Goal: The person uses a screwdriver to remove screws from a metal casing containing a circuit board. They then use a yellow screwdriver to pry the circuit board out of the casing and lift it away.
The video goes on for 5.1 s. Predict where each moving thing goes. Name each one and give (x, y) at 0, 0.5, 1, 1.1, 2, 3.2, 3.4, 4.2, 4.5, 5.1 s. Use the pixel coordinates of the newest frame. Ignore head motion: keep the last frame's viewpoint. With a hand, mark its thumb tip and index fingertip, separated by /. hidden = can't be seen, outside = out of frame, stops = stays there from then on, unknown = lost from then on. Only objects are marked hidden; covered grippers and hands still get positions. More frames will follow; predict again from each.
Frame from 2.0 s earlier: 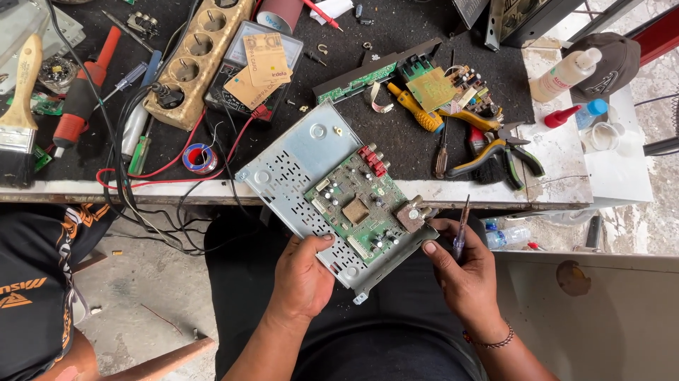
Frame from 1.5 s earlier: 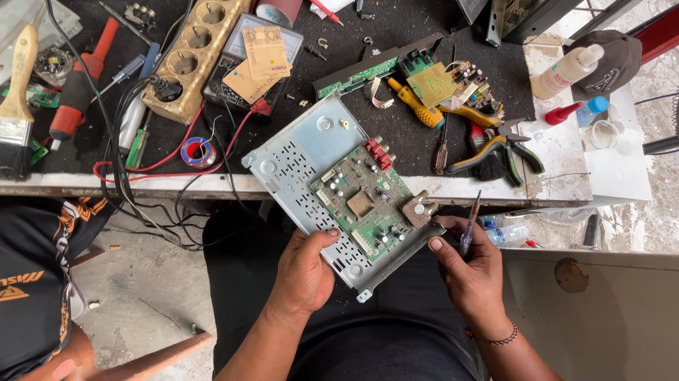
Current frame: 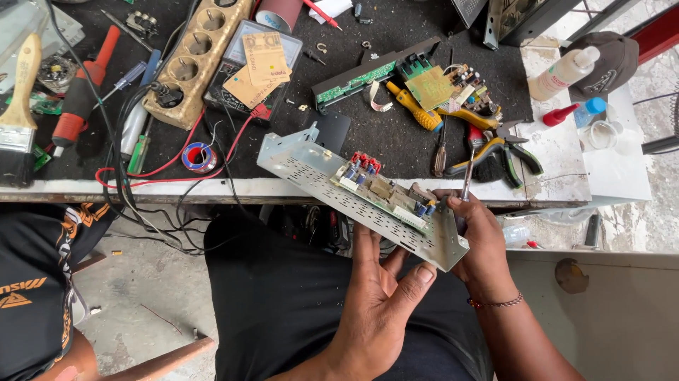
perforated metal casing: (361, 201) (360, 199) (356, 161) (350, 157) (322, 145) (329, 144) (328, 144) (330, 141) (330, 140) (334, 137)
green main circuit board: (384, 193) (387, 189) (387, 171) (379, 165) (338, 163) (342, 160) (341, 159) (342, 156) stops
purple-handled screwdriver: (467, 185) (470, 185) (473, 196) (457, 199) (403, 146) (407, 158) stops
yellow screwdriver: (412, 105) (412, 105) (412, 105) (412, 105) (412, 105) (412, 105) (412, 105) (412, 105) (412, 105) (397, 75)
black front panel with attached circuit boards: (377, 74) (377, 74) (377, 74) (377, 74) (377, 74) (437, 42) (424, 63) (432, 70) (437, 60) (393, 38)
left hand: (430, 264)/(377, 191) (428, 270)/(382, 193) (367, 199)/(351, 185) (357, 188)/(340, 179) (308, 158)/(295, 142) (311, 155)/(293, 141) (311, 153)/(292, 139) (319, 145)/(296, 127) (320, 145)/(297, 124) (313, 146)/(294, 123)
right hand: (455, 202)/(438, 193) (454, 203)/(439, 191) (432, 214)/(446, 197) (426, 211)/(437, 192) (401, 149)/(405, 131) (456, 73)/(465, 64) (436, 98)/(451, 88) (489, 158)/(492, 142) (466, 114)/(472, 99) (399, 96)/(406, 76)

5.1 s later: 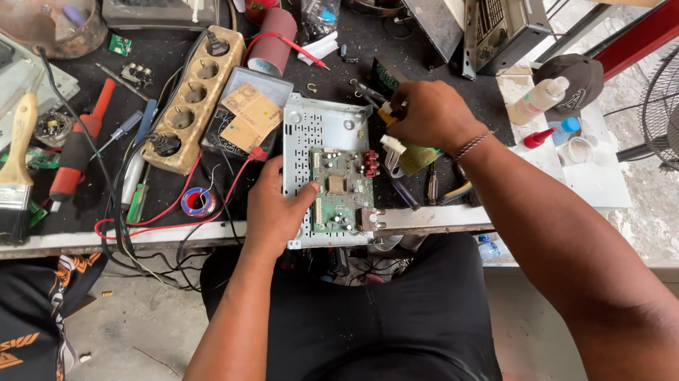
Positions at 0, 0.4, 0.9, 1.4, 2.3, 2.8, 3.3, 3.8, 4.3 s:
yellow screwdriver: (386, 112) (391, 101) (392, 94) (406, 94) (402, 201) (410, 180) (372, 196) (362, 199) (356, 207)
left hand: (310, 183)/(290, 161) (315, 183)/(282, 157) (315, 184)/(283, 156) (315, 182)/(290, 155) (320, 183)/(301, 151) (324, 181)/(308, 144) (325, 183)/(316, 154) stops
right hand: (389, 130)/(394, 110) (391, 112)/(398, 62) (397, 91)/(399, 76) (414, 88)/(422, 85) (408, 208)/(406, 192) (424, 184)/(442, 140) (377, 195)/(391, 164) (366, 192)/(379, 163) (350, 222)/(366, 178)

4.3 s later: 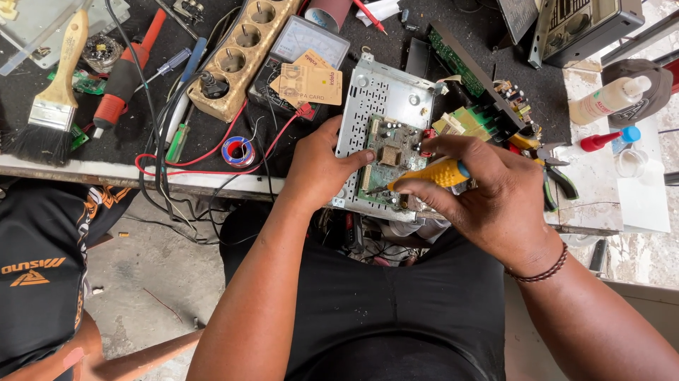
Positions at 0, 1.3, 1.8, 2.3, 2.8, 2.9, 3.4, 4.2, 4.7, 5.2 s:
green main circuit board: (393, 161) (381, 152) (380, 152) (386, 161) (383, 161) (379, 161) (384, 161) (385, 161) (384, 160) (393, 163)
yellow screwdriver: (424, 177) (392, 195) (396, 192) (405, 174) (405, 173) (399, 176) (401, 173) (401, 178) (404, 183) (440, 107)
left hand: (371, 155)/(364, 126) (368, 145)/(355, 120) (369, 146)/(349, 117) (368, 145)/(349, 118) (368, 146)/(350, 118) (370, 145)/(348, 116) (370, 145)/(351, 119) stops
right hand: (403, 194)/(432, 149) (388, 207)/(392, 192) (391, 203)/(398, 187) (392, 186)/(420, 172) (389, 180)/(411, 172) (405, 191)/(382, 168) (389, 183)/(423, 178) (396, 191)/(414, 185) (413, 180)/(410, 191) (445, 115)/(426, 106)

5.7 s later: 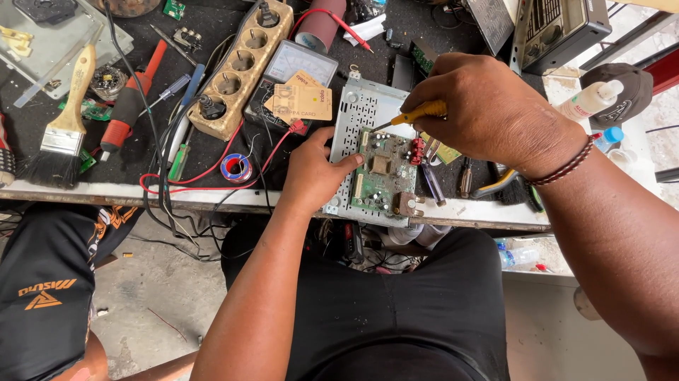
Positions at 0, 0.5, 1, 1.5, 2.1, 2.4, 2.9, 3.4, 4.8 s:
yellow screwdriver: (417, 113) (414, 111) (411, 104) (402, 87) (396, 98) (399, 94) (398, 96) (403, 96) (398, 99)
left hand: (359, 158)/(346, 134) (359, 158)/(346, 133) (370, 179)/(347, 130) stops
right hand: (415, 121)/(404, 115) (412, 122)/(403, 112) (403, 112)/(408, 103) (384, 87)/(398, 46) (382, 81)/(410, 72) (395, 95)/(400, 84) (399, 104)/(395, 108) (396, 77)/(420, 83) (386, 89)/(411, 89)

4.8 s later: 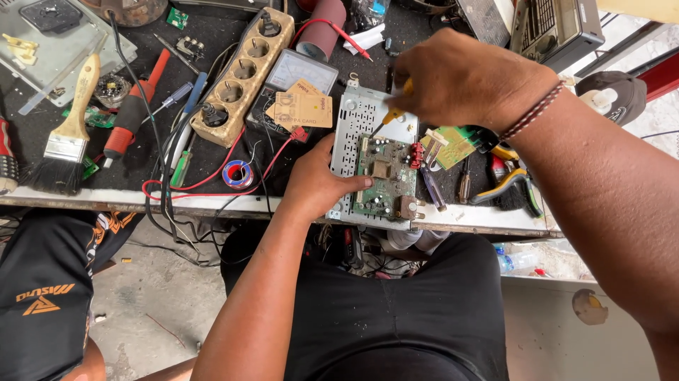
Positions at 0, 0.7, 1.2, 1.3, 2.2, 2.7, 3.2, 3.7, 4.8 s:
yellow screwdriver: (397, 108) (394, 100) (398, 100) (396, 107) (401, 103) (397, 98) (402, 105) (426, 87) hidden
left hand: (370, 182)/(351, 138) (371, 183)/(351, 136) (371, 182)/(349, 136) (371, 182)/(352, 137) (370, 182)/(353, 138) (371, 182)/(352, 138) (372, 182)/(351, 135) (371, 183)/(351, 136) (356, 163)/(349, 134)
right hand: (385, 98)/(409, 98) (395, 104)/(385, 99) (390, 105)/(389, 75) (392, 104)/(393, 92) (399, 110)/(389, 105) (393, 109)/(388, 87) (382, 120)/(397, 86) (430, 107)/(429, 69) (370, 222)/(371, 124)

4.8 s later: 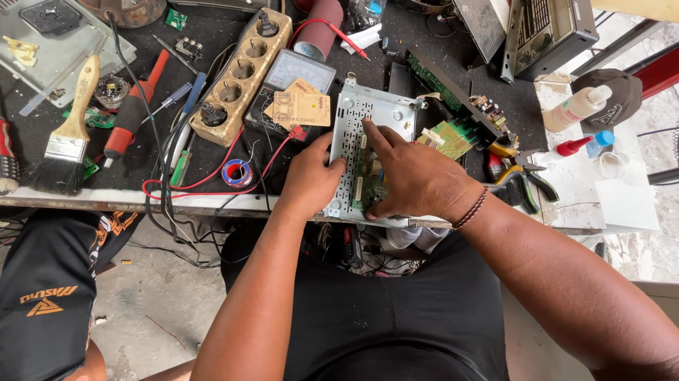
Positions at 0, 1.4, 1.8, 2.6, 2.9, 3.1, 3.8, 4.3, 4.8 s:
green main circuit board: (370, 175) (373, 153) (368, 152) (394, 124) (416, 57) (412, 29) (390, 37) (387, 47) (392, 47)
yellow screwdriver: hidden hidden (445, 123) (456, 159) (491, 95) (475, 102) (451, 100) (450, 109) (459, 113)
left hand: (353, 161)/(346, 132) (372, 152)/(362, 151) (355, 153)/(351, 142) (359, 143)/(356, 140) (343, 171)/(340, 160) (342, 172)/(340, 164) (345, 182)/(345, 169) (344, 181)/(343, 171) (349, 127)/(346, 109)
right hand: (368, 219)/(368, 122) (350, 189)/(373, 93) (402, 148)/(407, 103) (425, 147)/(433, 139) (446, 84)/(467, 80) (443, 42)/(461, 45) (429, 39)/(430, 47) (425, 50)/(429, 57) (435, 49)/(437, 59)

